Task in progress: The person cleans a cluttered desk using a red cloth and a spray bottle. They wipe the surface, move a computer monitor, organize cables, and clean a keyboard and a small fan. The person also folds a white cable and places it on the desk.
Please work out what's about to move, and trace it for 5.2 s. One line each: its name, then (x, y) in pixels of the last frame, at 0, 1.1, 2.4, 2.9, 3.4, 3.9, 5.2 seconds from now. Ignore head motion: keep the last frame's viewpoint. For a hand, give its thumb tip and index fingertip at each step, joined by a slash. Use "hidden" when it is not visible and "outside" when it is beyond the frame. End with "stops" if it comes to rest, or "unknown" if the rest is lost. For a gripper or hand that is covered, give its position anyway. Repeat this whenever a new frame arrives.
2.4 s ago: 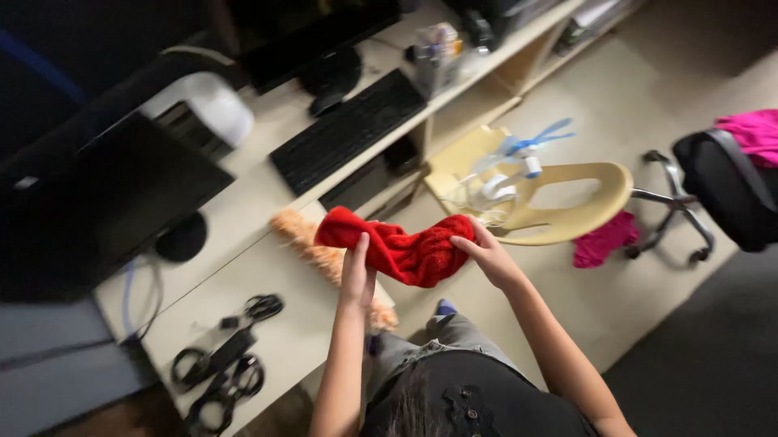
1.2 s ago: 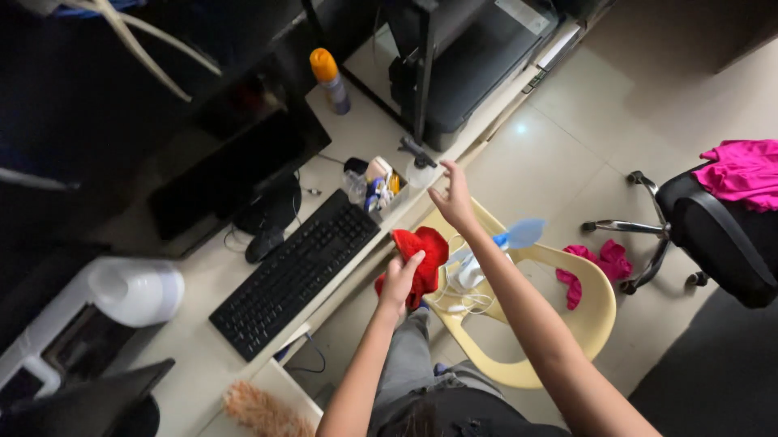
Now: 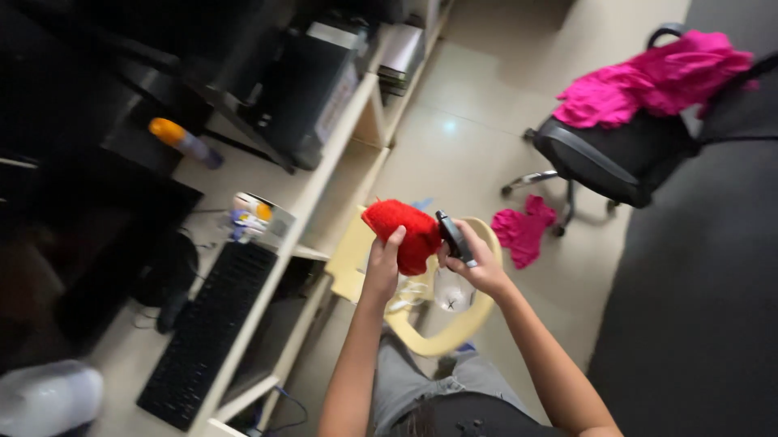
red cloth: (405, 233) (600, 216) outside outside outside outside outside
clear spray bottle with black trigger: (455, 269) (654, 260) outside outside outside outside outside
left hand: (399, 229)/(410, 224) (611, 207)/(602, 198) outside outside outside outside outside
right hand: (445, 264)/(442, 228) (661, 236)/(644, 207) outside outside outside outside outside

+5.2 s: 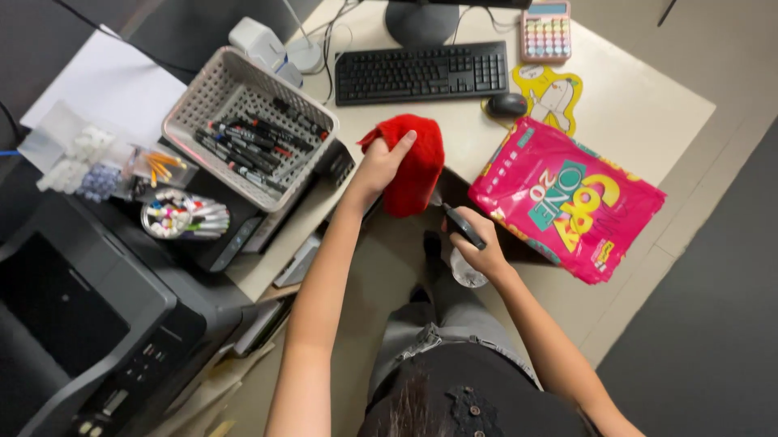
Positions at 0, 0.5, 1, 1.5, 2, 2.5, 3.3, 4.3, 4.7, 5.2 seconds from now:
red cloth: (411, 164) (428, 247) (409, 234) (419, 227) (391, 221) (399, 183) (419, 135) (354, 281) outside outside
clear spray bottle with black trigger: (467, 250) (486, 294) (486, 310) (473, 309) (463, 298) (467, 242) (467, 96) (450, 133) hidden hidden
left hand: (411, 135)/(416, 137) (418, 221)/(428, 214) (397, 227)/(407, 194) (414, 200)/(413, 191) (386, 174)/(384, 179) (381, 140)/(378, 134) (399, 109)/(407, 109) (314, 302)/(323, 284) outside outside
right hand: (455, 235)/(449, 226) (467, 274)/(466, 263) (468, 283)/(461, 272) (449, 276)/(443, 262) (446, 274)/(439, 258) (452, 225)/(449, 219) (443, 123)/(465, 88) (354, 248)/(345, 265) (261, 411)/(252, 401) outside

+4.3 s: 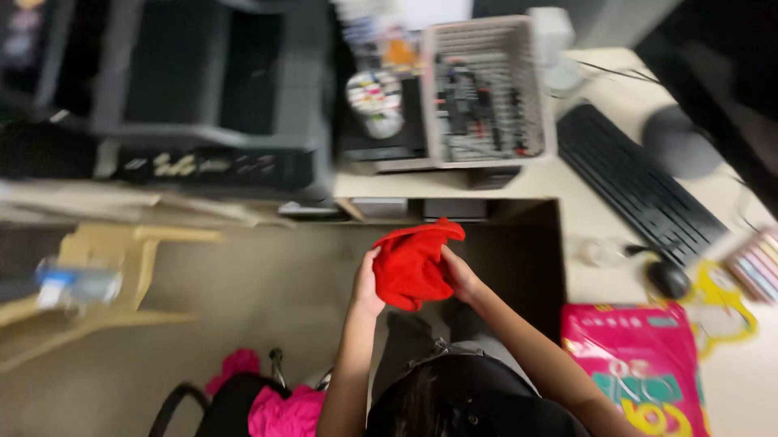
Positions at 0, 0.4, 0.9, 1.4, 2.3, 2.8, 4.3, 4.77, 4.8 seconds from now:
red cloth: (413, 265) (251, 317) (94, 376) outside outside outside outside outside outside
left hand: (376, 248)/(393, 243) (201, 358)/(210, 340) outside/(59, 424) outside outside outside outside outside outside
right hand: (437, 244)/(417, 246) (272, 274)/(273, 261) (87, 321)/(70, 307) outside outside outside outside outside outside

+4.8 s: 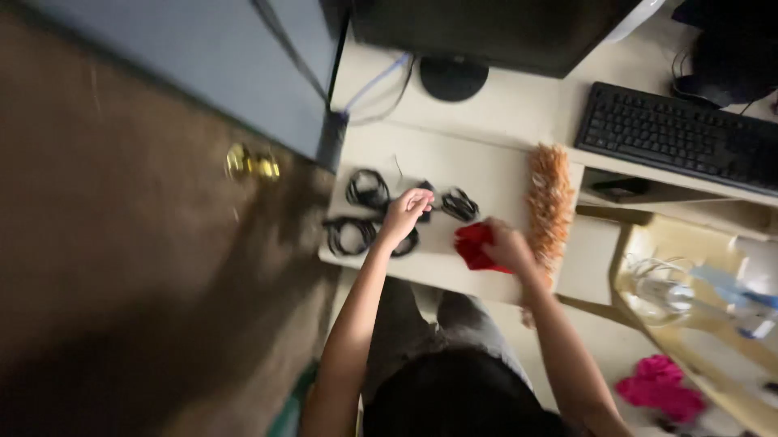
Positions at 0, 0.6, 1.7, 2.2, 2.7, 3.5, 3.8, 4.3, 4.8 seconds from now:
red cloth: (479, 245) (450, 63) (466, 37) (472, 53) (421, 35) (363, 39) (351, 45) (366, 67) (471, 79)
blue and black cable pair: (379, 87) (379, 87) (379, 87) (379, 87) (372, 77) (374, 59) (373, 62) (379, 68) (383, 70)
left hand: (426, 198)/(431, 195) (431, 116)/(427, 89) (440, 105)/(435, 79) (437, 106)/(438, 81) (391, 101)/(391, 84) (360, 64)/(360, 54) (358, 64)/(357, 54) (361, 79)/(362, 66) (361, 87)/(360, 74)
right hand: (485, 242)/(486, 221) (454, 79)/(474, 59) (466, 90)/(469, 65) (477, 52)/(484, 50) (408, 82)/(402, 56) (356, 63)/(369, 35) (348, 82)/(342, 53) (369, 92)/(370, 70) (469, 123)/(468, 101)

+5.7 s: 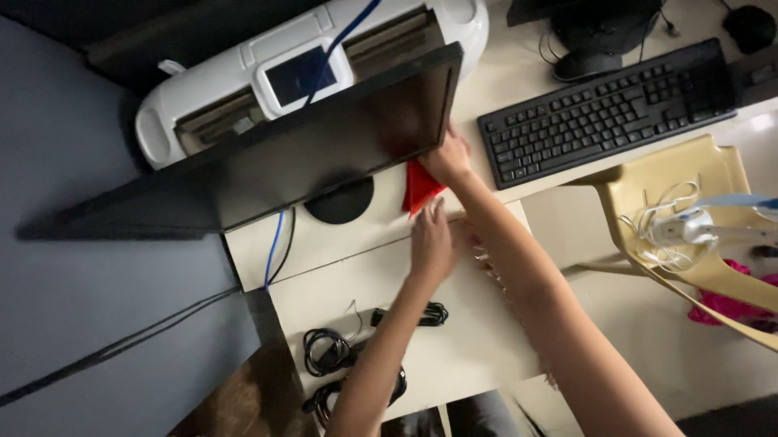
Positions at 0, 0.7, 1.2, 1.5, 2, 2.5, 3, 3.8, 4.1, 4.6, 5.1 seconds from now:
red cloth: (423, 183) (459, 158) (508, 265) (508, 265) (491, 246) (481, 261) (420, 245) (441, 277) stops
fluffy orange duster: (492, 267) (472, 281) (457, 267) (482, 233) (546, 123) (559, 116) stops
left hand: (459, 233)/(439, 197) (418, 229)/(416, 216) (395, 209)/(389, 201) (399, 211)/(390, 201) (464, 225)/(465, 216) (437, 248)/(434, 240) (411, 326)/(412, 299) (401, 319)/(386, 290) (327, 345)/(302, 335) (318, 345)/(303, 334) (324, 337)/(321, 321)
right hand: (417, 154)/(417, 134) (431, 167)/(438, 129) (517, 248)/(484, 240) (523, 274)/(518, 238) (558, 168)/(571, 132) (439, 274)/(442, 244) (418, 237)/(401, 214) (439, 271)/(430, 247) (415, 312)/(389, 290) (399, 317)/(377, 305) (398, 313)/(362, 304)

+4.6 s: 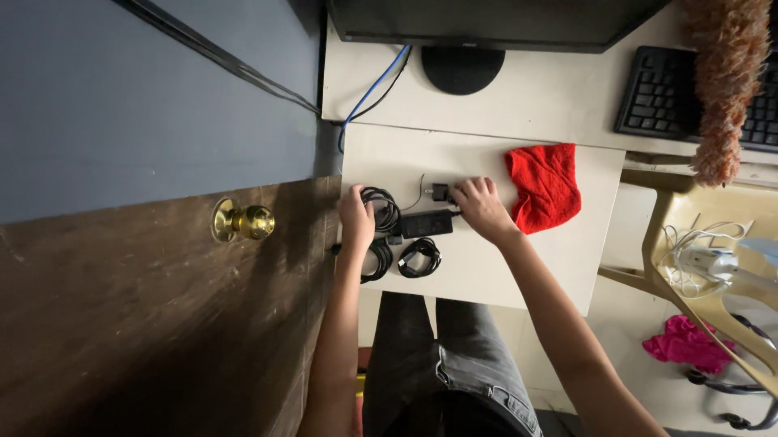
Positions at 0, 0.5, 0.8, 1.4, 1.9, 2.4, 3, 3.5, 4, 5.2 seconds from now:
red cloth: (545, 186) (545, 186) (545, 186) (545, 186) (545, 186) (545, 186) (545, 186) (544, 183) (423, 192) (385, 188)
black power adapter with coiled cords: (427, 223) (426, 218) (435, 207) (466, 126) (461, 128) (467, 126) stops
small black charger plug: (440, 192) (440, 192) (440, 192) (440, 192) (440, 192) (468, 110) (468, 104) stops
thin twist tie: (418, 192) (418, 192) (418, 192) (418, 192) (418, 192) (400, 173) hidden hidden hidden hidden
left hand: (369, 203)/(362, 186) (383, 196)/(387, 181) (392, 183)/(394, 173) (423, 99)/(420, 84) (420, 95)/(415, 68) (420, 171)/(412, 157) (464, 118)/(464, 111) (427, 206)/(428, 192) (409, 285)/(386, 230) (389, 264)/(357, 217)
right hand: (464, 208)/(452, 187) (464, 204)/(438, 180) (471, 192)/(451, 168) (507, 110)/(500, 84) (483, 142)/(479, 129) (459, 129)/(460, 111) (455, 190)/(456, 170) (505, 189)/(525, 160) (403, 204)/(393, 174) (416, 282)/(414, 246)

